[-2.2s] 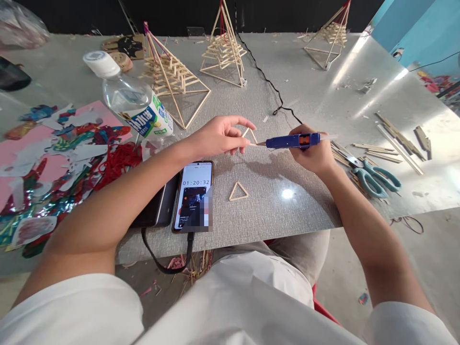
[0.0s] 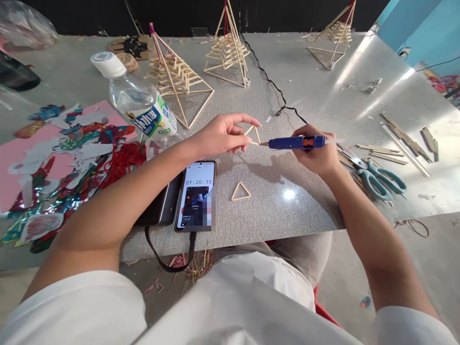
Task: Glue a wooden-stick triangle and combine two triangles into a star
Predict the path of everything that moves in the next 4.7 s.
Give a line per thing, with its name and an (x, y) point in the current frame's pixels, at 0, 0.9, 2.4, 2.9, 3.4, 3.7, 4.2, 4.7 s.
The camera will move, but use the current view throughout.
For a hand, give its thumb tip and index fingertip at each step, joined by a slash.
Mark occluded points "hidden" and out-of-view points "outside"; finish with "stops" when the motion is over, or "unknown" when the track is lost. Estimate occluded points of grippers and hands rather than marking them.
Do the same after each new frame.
blue hot glue gun: (298, 143) (289, 148) (304, 142) (313, 137) (297, 148) (293, 151) (290, 153) (294, 151)
small wooden-stick triangle: (252, 137) (254, 141) (254, 139) (256, 146) (252, 154) stops
left hand: (250, 144)/(261, 130) (252, 147)/(266, 133) (251, 145)/(263, 129) (246, 145)/(254, 150) (246, 147)/(254, 157) (245, 149)/(252, 159) stops
right hand: (294, 148)/(293, 143) (288, 149)/(287, 141) (292, 140)/(299, 141) (297, 144)/(303, 140) (291, 149)/(294, 147) (287, 152)/(291, 148) (287, 154)/(288, 150) (290, 151)/(292, 148)

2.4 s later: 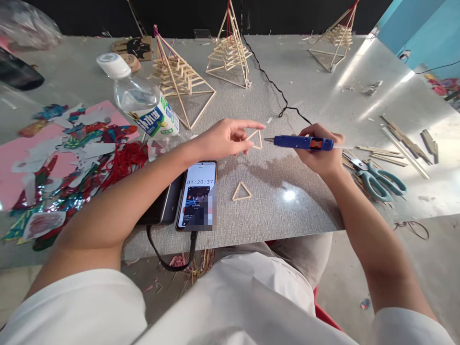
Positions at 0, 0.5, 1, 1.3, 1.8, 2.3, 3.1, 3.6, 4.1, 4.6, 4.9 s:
blue hot glue gun: (304, 143) (313, 138) (297, 149) (294, 152) (290, 154) (294, 152) (295, 151) (298, 149) (301, 145) (302, 141) (302, 141)
small wooden-stick triangle: (254, 140) (256, 147) (253, 154) (253, 156) (254, 159) (254, 157) (254, 157) (256, 156) (259, 152) stops
left hand: (252, 146)/(264, 130) (247, 146)/(255, 151) (246, 148)/(254, 158) (246, 150)/(253, 160) (246, 152)/(251, 163) (245, 152)/(252, 163) (245, 151)/(253, 162) (245, 150)/(254, 161) (250, 147)/(260, 155) (245, 147)/(261, 150) (246, 148)/(268, 154)
right hand: (292, 141)/(299, 142) (298, 145)/(303, 141) (291, 150)/(294, 148) (287, 153)/(291, 149) (288, 155)/(288, 151) (290, 152)/(292, 149) (289, 152)/(291, 150) (292, 151)/(294, 149) (294, 149)/(297, 146) (297, 145)/(301, 142) (297, 145)/(300, 142)

